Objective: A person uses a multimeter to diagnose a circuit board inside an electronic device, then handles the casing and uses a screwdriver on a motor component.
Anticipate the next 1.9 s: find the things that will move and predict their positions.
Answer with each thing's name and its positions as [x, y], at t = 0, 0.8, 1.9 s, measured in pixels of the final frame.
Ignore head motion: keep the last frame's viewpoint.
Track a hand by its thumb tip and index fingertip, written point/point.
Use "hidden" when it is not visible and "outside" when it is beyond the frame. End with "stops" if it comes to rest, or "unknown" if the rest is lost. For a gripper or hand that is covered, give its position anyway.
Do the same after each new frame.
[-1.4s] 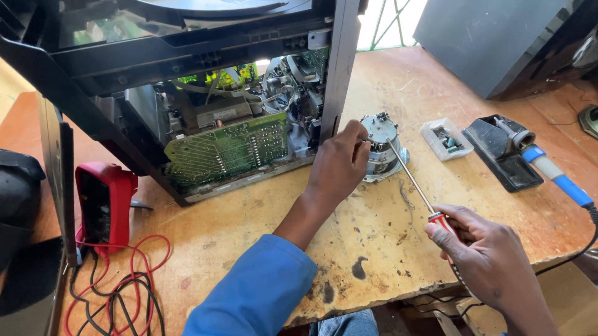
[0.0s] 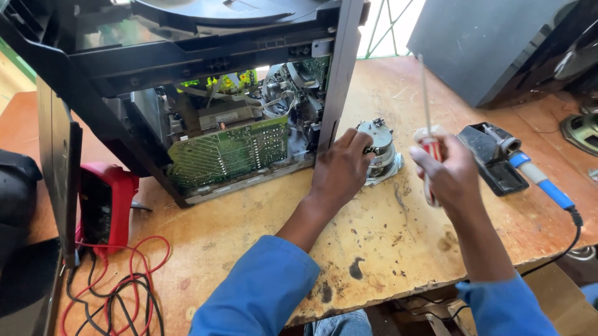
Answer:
red and white handled screwdriver: [430, 142] [416, 121] [397, 108]
left hand: [370, 154]/[369, 147] [374, 157]/[367, 138] [373, 173]/[349, 125]
right hand: [414, 152]/[418, 145] [393, 124]/[403, 119] [374, 121]/[375, 109]

